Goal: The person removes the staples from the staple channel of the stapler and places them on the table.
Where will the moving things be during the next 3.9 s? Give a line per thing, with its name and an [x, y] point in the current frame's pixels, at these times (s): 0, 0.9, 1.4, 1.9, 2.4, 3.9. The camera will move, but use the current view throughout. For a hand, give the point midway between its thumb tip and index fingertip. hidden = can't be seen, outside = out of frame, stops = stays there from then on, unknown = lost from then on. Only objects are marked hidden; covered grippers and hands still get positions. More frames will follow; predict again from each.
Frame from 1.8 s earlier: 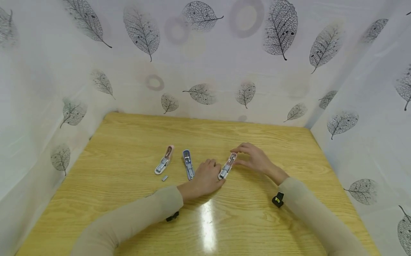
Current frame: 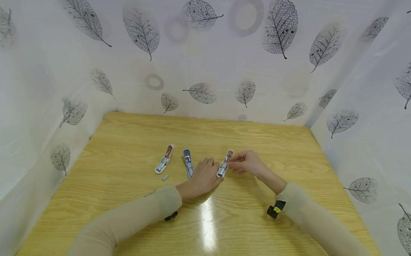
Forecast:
small silver strip of staples: hidden hidden hidden hidden [222, 170] [234, 181]
right hand: [228, 164] [223, 169] [223, 168] [223, 170] [224, 169] [236, 179]

